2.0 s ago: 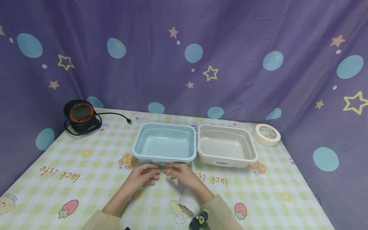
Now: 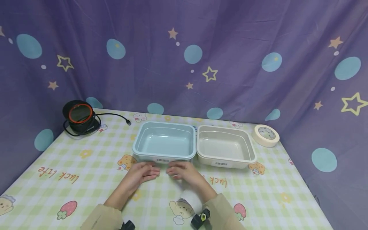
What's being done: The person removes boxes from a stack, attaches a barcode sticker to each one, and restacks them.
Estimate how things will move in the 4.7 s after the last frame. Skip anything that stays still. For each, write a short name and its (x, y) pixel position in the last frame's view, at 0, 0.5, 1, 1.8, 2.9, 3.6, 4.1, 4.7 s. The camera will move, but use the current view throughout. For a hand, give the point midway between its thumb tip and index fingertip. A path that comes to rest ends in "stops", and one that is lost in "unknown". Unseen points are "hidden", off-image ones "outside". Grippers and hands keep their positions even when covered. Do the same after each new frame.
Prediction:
white plastic box: (226, 146) (226, 146) (226, 146) (226, 146) (226, 146) (226, 146) (226, 146) (235, 142)
left hand: (149, 165) (150, 163) (150, 162) (151, 166) (137, 143) (135, 140) (135, 140) (140, 142)
right hand: (166, 166) (164, 164) (165, 166) (167, 168) (239, 135) (248, 148) (249, 149) (260, 148)

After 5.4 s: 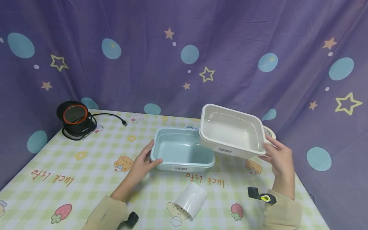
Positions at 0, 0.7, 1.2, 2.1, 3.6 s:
light blue plastic box: (183, 149) (188, 154) stops
white plastic box: (232, 130) (208, 134) (197, 137) (191, 141) (189, 146)
right hand: (259, 139) (237, 136) (227, 136) (219, 140) (214, 149)

